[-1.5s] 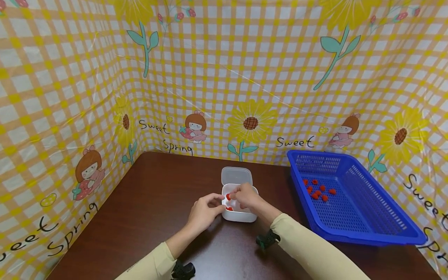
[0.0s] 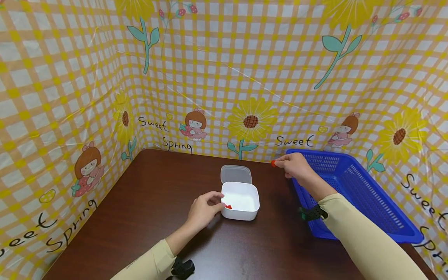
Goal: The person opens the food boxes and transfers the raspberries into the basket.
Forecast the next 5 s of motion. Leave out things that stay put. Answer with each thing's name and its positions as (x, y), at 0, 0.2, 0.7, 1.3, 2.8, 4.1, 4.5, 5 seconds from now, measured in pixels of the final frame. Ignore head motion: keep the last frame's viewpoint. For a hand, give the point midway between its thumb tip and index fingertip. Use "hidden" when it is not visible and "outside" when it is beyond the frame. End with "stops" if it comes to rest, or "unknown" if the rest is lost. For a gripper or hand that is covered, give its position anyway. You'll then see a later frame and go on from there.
red raspberry: (274, 163) (282, 161) (304, 163) (316, 173) hidden hidden hidden hidden
right hand: (286, 163) (294, 161) (314, 163) (331, 173) (304, 162) (261, 174) (252, 181) (244, 187)

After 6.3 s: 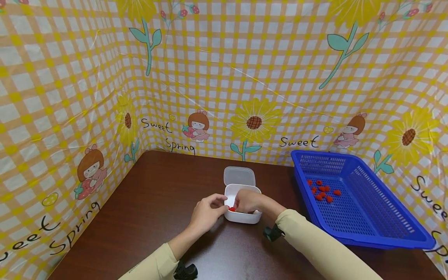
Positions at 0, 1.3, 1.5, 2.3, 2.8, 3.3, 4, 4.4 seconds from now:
right hand: (249, 211) (242, 199) (245, 199) (247, 207) (247, 206) (249, 203) stops

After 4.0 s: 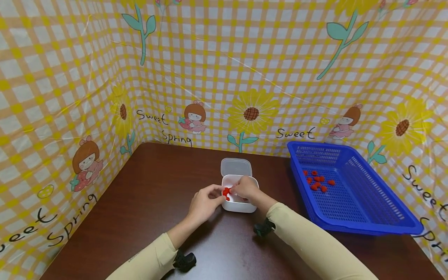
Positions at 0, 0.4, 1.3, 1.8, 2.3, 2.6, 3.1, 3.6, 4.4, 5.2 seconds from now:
red raspberry: (230, 191) (230, 192) (236, 181) (250, 169) (268, 161) (284, 155) (305, 158) (315, 165) hidden hidden
right hand: (244, 192) (245, 193) (248, 183) (261, 170) (280, 162) (294, 157) (322, 159) (326, 168) (305, 156) (273, 160)

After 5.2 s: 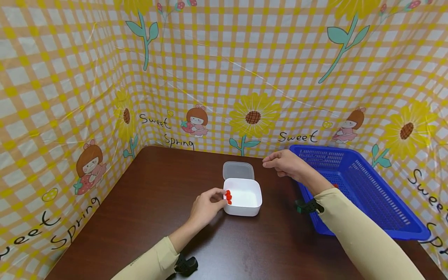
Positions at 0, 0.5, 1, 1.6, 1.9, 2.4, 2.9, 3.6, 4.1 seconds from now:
right hand: (275, 163) (261, 171) (251, 180) (243, 188) (243, 189) (242, 191) (241, 191) (241, 192) (243, 194)

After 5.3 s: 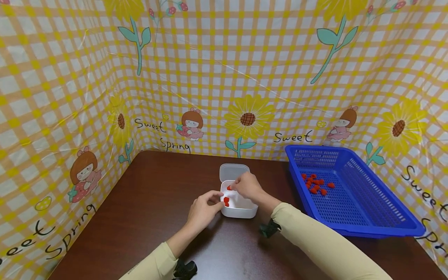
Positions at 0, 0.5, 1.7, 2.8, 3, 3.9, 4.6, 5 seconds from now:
red raspberry: (230, 187) (240, 178) (286, 152) (318, 163) (321, 165) hidden hidden hidden
right hand: (244, 189) (253, 178) (299, 151) (335, 163) (338, 165) (303, 156) (270, 169) (258, 177)

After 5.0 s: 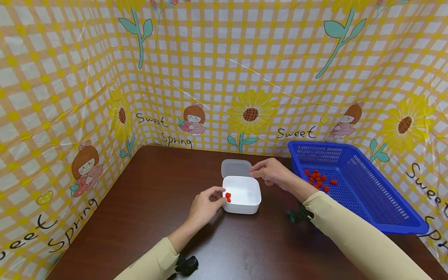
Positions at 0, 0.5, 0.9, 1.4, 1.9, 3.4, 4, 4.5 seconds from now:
red raspberry: (229, 200) (229, 200) (229, 200) (229, 200) (229, 199) (232, 189) (248, 176) (262, 165)
right hand: (261, 173) (248, 183) (244, 190) (242, 199) (241, 200) (246, 189) (261, 175) (275, 164)

